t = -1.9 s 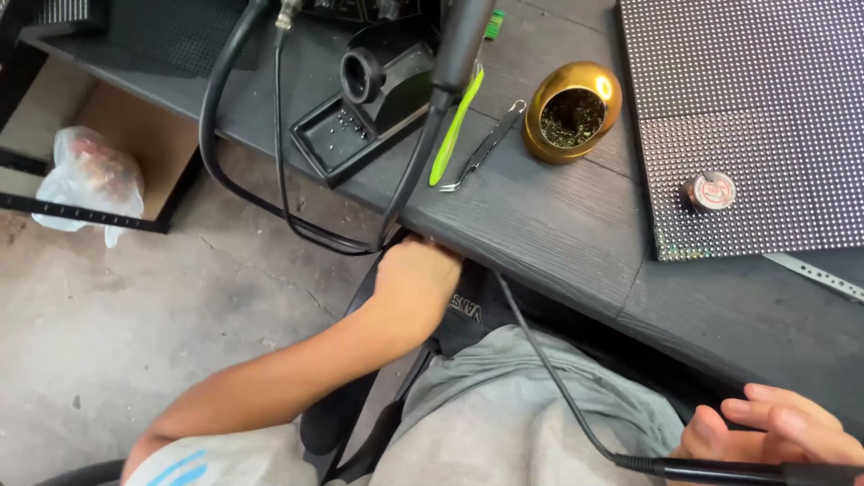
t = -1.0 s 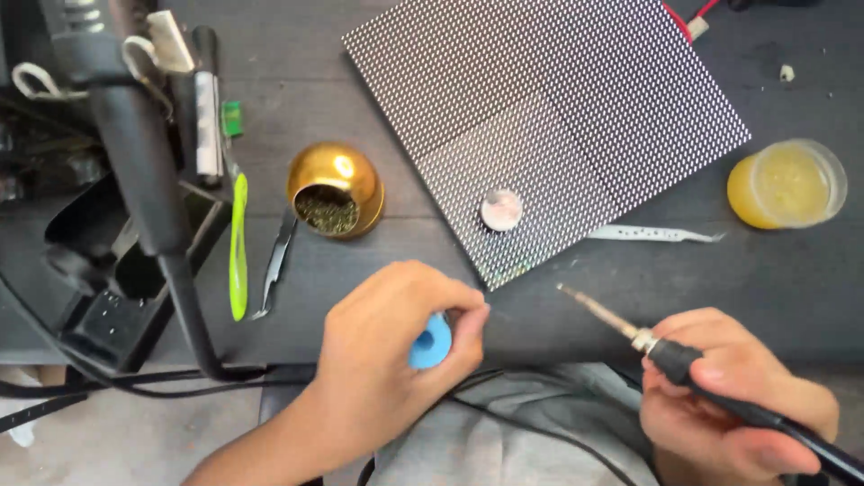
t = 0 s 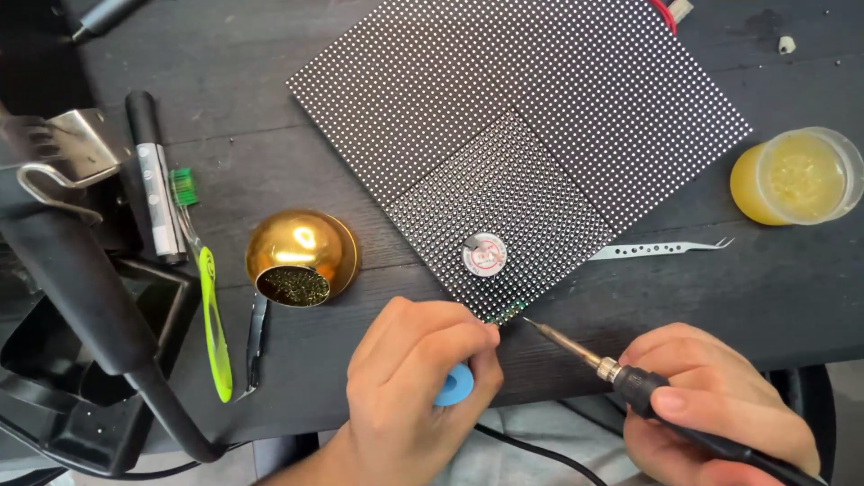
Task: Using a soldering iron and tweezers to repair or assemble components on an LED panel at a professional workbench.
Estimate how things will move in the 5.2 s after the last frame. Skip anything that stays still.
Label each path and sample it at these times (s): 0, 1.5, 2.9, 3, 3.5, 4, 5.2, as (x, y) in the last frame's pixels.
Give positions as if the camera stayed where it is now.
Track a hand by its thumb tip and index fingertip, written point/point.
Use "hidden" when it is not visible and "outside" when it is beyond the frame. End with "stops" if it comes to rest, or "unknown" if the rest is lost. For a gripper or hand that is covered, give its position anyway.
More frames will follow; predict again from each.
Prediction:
small blue solder wire spool: (452, 383) (489, 354) (496, 353) (496, 354) (496, 352) (489, 358) (494, 352)
left hand: (490, 330)/(489, 344) (511, 304)/(515, 317) (513, 298)/(523, 311) (512, 300)/(521, 312) (510, 296)/(523, 311) (500, 308)/(521, 309) (504, 299)/(522, 307)
right hand: (759, 483)/(680, 400) (637, 407)/(665, 416) (640, 412)/(661, 417) (639, 412)/(664, 419) (638, 408)/(670, 416) (633, 402)/(669, 417) (641, 409)/(669, 418)

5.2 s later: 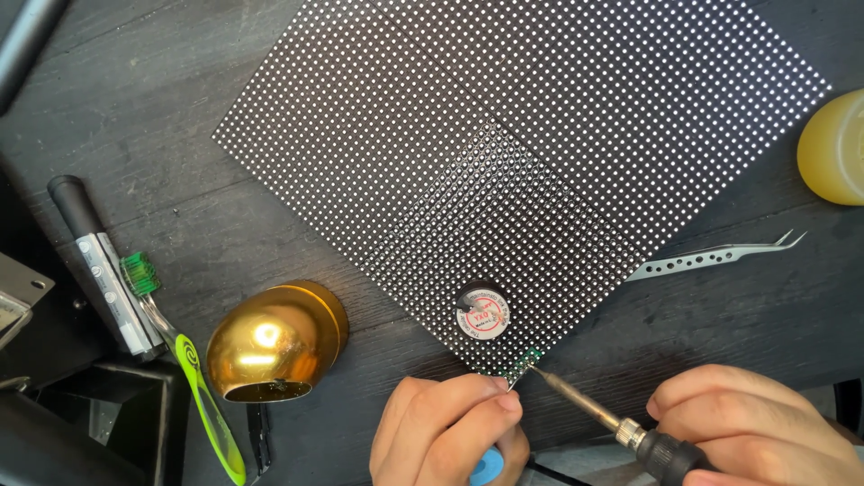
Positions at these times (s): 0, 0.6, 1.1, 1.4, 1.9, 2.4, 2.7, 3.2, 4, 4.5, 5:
right hand: (681, 483)/(717, 477) (685, 484)/(706, 470) (687, 482)/(712, 475) (687, 483)/(701, 468) (686, 479)/(702, 470) (695, 479)/(694, 464) (694, 477)/(690, 466) (693, 482)/(697, 467) (694, 476)/(695, 466) stops

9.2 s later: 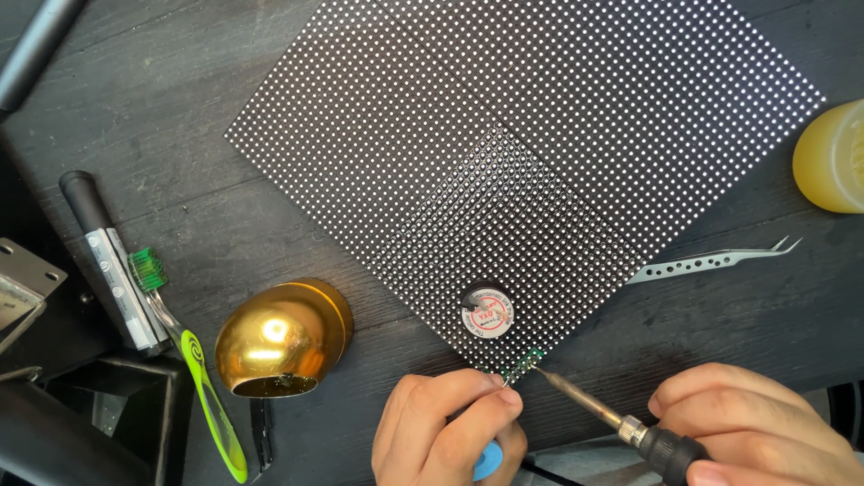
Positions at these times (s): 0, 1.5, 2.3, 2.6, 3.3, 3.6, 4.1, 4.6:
right hand: (688, 474)/(692, 469) (698, 481)/(690, 468) (701, 477)/(693, 464) (695, 477)/(692, 465) (700, 485)/(683, 464) (696, 482)/(684, 464) outside/(691, 467) outside/(689, 466)

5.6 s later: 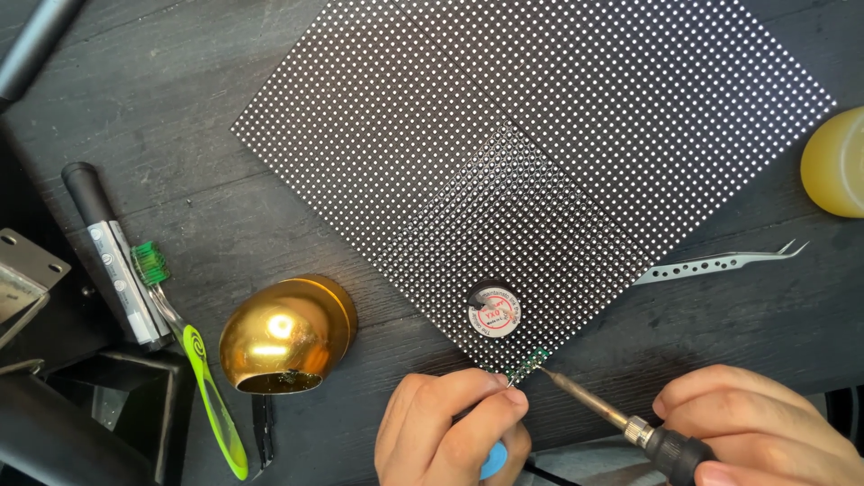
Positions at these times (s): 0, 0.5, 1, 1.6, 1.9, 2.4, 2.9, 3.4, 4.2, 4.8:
black-handled soldering iron: (676, 452) (681, 453) (688, 459) (689, 470) outside outside outside outside outside outside
small blue solder wire spool: (491, 459) (494, 459) (494, 462) outside outside outside outside (260, 478) (257, 477) (238, 482)
left hand: (493, 383)/(520, 397) (492, 382)/(521, 396) (493, 381)/(520, 396) (511, 445)/(512, 462) outside (266, 484)/(173, 426) (294, 413)/(201, 382) (303, 398)/(211, 366) (302, 398)/(211, 366) (290, 419)/(186, 383)
right hand: (704, 482)/(693, 465) outside/(697, 466) outside/(699, 467) (667, 464)/(726, 485) outside outside outside outside outside outside

